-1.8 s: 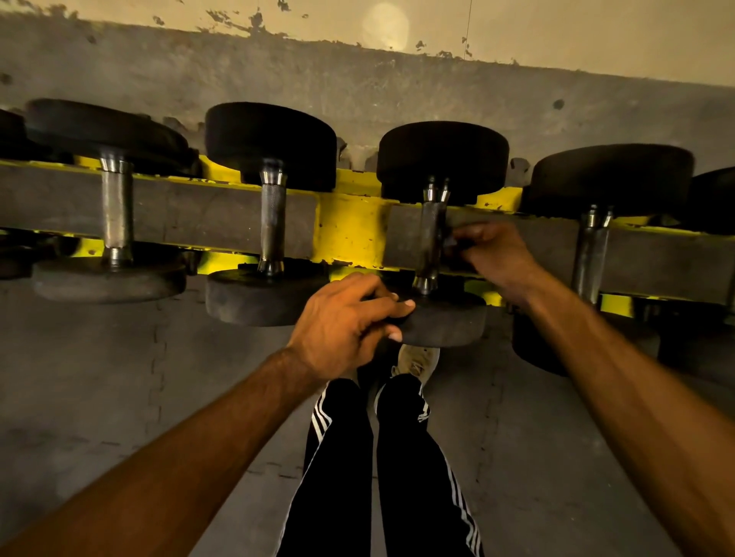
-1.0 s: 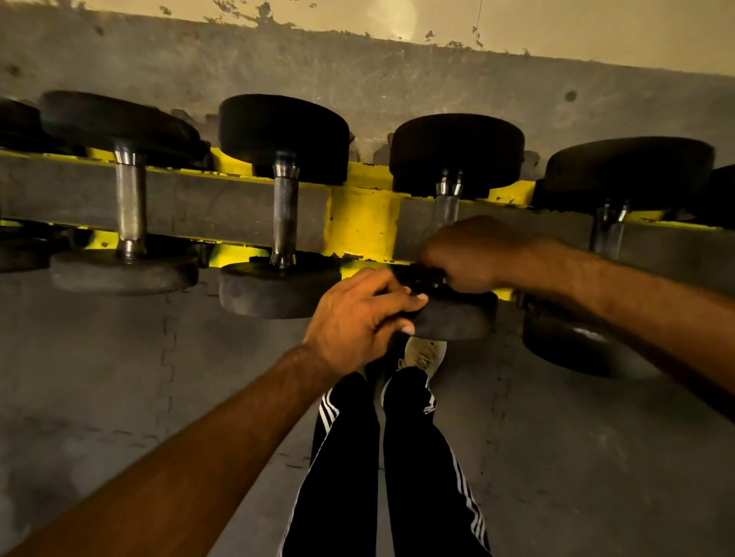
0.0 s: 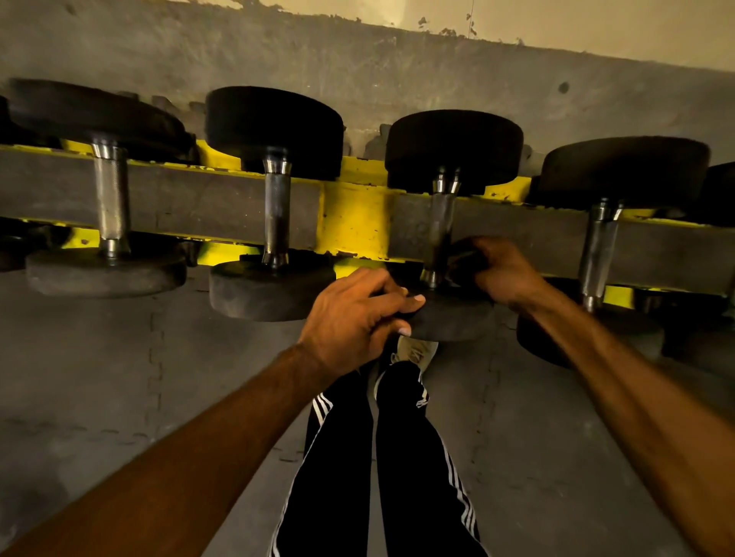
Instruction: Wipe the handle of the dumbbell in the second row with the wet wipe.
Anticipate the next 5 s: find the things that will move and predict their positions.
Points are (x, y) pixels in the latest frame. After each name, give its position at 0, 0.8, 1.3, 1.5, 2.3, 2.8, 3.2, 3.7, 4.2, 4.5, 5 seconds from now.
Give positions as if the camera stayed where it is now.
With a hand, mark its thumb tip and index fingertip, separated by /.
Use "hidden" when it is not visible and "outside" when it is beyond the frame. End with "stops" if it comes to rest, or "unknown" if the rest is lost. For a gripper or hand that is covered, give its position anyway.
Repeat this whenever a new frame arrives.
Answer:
crumpled white wet wipe: hidden hidden (520, 292) (579, 292) (646, 305) (618, 303) (597, 302) (603, 300) (609, 299) (615, 301) (597, 286)
left hand: (412, 318)/(418, 294) (415, 326)/(419, 295) (494, 303)/(500, 272) (566, 297)/(574, 275) (639, 354)/(633, 332) (613, 356)/(620, 331) (602, 355)/(609, 328) (603, 355)/(607, 333) (607, 359)/(606, 336) (606, 362)/(606, 338) (608, 361)/(599, 327)
right hand: (459, 278)/(447, 254) (454, 283)/(449, 261) (525, 296)/(520, 275) (580, 290)/(587, 276) (649, 308)/(643, 284) (568, 295)/(563, 294) (602, 298)/(603, 294) (610, 288)/(590, 280) (610, 304)/(605, 291) (613, 303)/(623, 308) (602, 286)/(603, 285)

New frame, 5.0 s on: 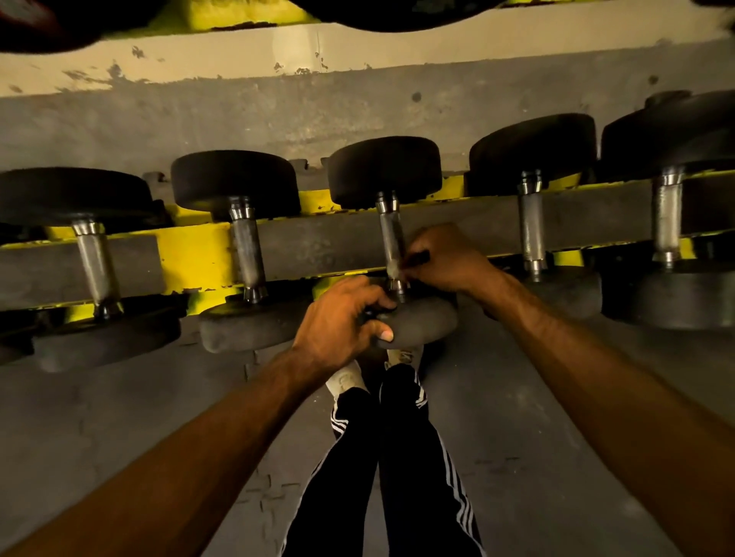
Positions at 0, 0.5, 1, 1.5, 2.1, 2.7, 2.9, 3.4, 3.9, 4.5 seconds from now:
crumpled white wet wipe: (394, 270) (395, 282) (396, 249) (397, 283) (390, 243) (390, 256) (391, 260) (391, 270) (388, 270) (384, 269)
right hand: (395, 270)/(403, 268) (395, 281)/(401, 274) (398, 248)/(403, 245) (399, 274)/(403, 271) (392, 241)/(397, 246) (427, 253)/(411, 247) (424, 250)/(415, 251) (393, 274)/(397, 271) (376, 252)/(375, 249) (391, 258)/(393, 255)

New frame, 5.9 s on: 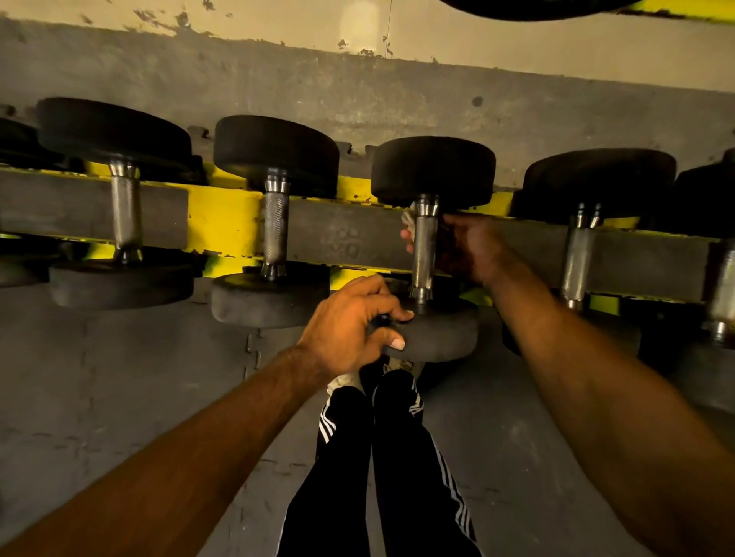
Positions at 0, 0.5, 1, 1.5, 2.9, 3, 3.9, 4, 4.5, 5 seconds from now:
crumpled white wet wipe: (408, 219) (425, 207) (421, 234) (417, 259) hidden hidden (411, 223) (413, 236) (405, 209) hidden
right hand: (444, 218)/(421, 219) (431, 219)/(428, 204) (414, 262)/(413, 252) (421, 272)/(422, 265) (416, 228)/(417, 230) (414, 228)/(413, 229) (444, 234)/(436, 246) (450, 246)/(446, 255) (423, 224)/(410, 198) (415, 248)/(412, 243)

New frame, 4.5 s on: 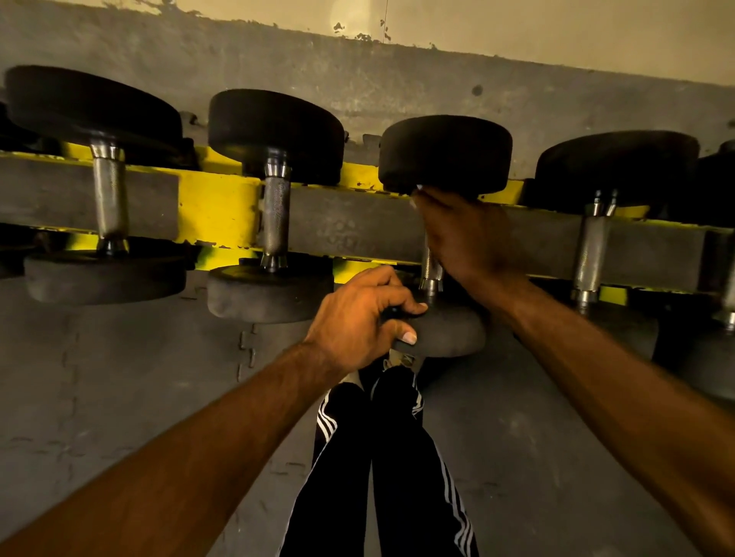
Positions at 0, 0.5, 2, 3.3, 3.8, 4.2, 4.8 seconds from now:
crumpled white wet wipe: (415, 200) hidden (417, 262) (426, 244) (460, 281) (529, 409) hidden
left hand: (420, 333)/(417, 310) (418, 334)/(419, 311) (418, 334)/(419, 311) (411, 328)/(413, 306) (410, 337)/(414, 307) (483, 491)/(482, 367) unknown
right hand: (434, 216)/(420, 189) (425, 242)/(421, 237) (452, 244)/(438, 253) (434, 252)/(429, 245) (467, 286)/(470, 269) (558, 442)/(556, 398) unknown

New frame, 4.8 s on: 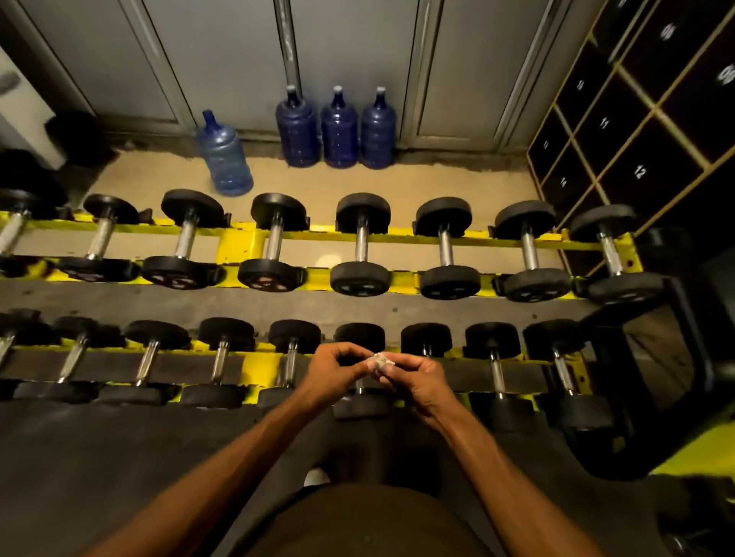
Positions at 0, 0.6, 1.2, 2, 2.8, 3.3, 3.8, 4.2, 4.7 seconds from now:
crumpled white wet wipe: (380, 362) (452, 356) (494, 367) (462, 354) (456, 373) (452, 383) (448, 382) (440, 366) (446, 366)
left hand: (375, 366)/(376, 358) (446, 361)/(448, 356) (486, 371)/(490, 358) (445, 365)/(439, 359) (439, 390)/(433, 384) (441, 388)/(435, 384) (440, 389)/(434, 386) stops
right hand: (382, 370)/(378, 357) (457, 357)/(456, 349) (499, 371)/(494, 356) (463, 356)/(464, 350) (433, 379)/(436, 375) (451, 381)/(451, 379) (449, 386)/(444, 385) (441, 369)/(439, 364) (446, 368)/(444, 364)

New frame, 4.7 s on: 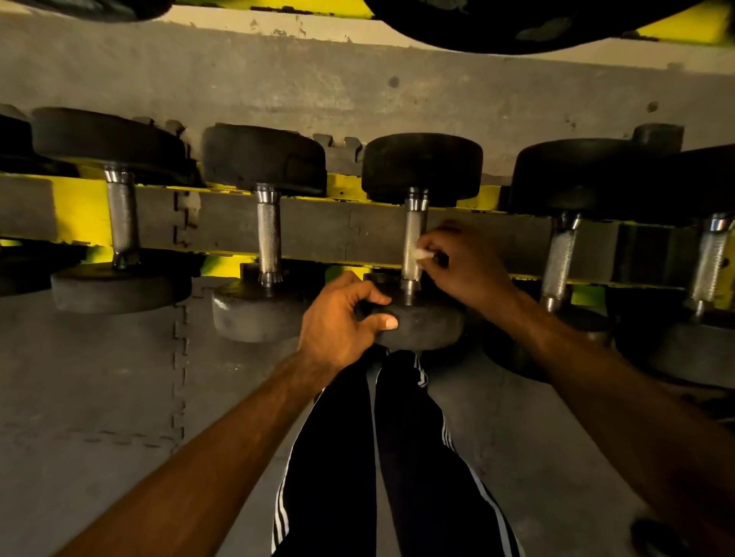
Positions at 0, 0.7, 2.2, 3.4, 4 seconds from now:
crumpled white wet wipe: (423, 254) (413, 229) hidden (399, 204) (395, 204)
right hand: (420, 259)/(419, 250) (412, 234)/(412, 219) (425, 251)/(418, 242) (406, 218)/(406, 195) (418, 209)/(395, 206)

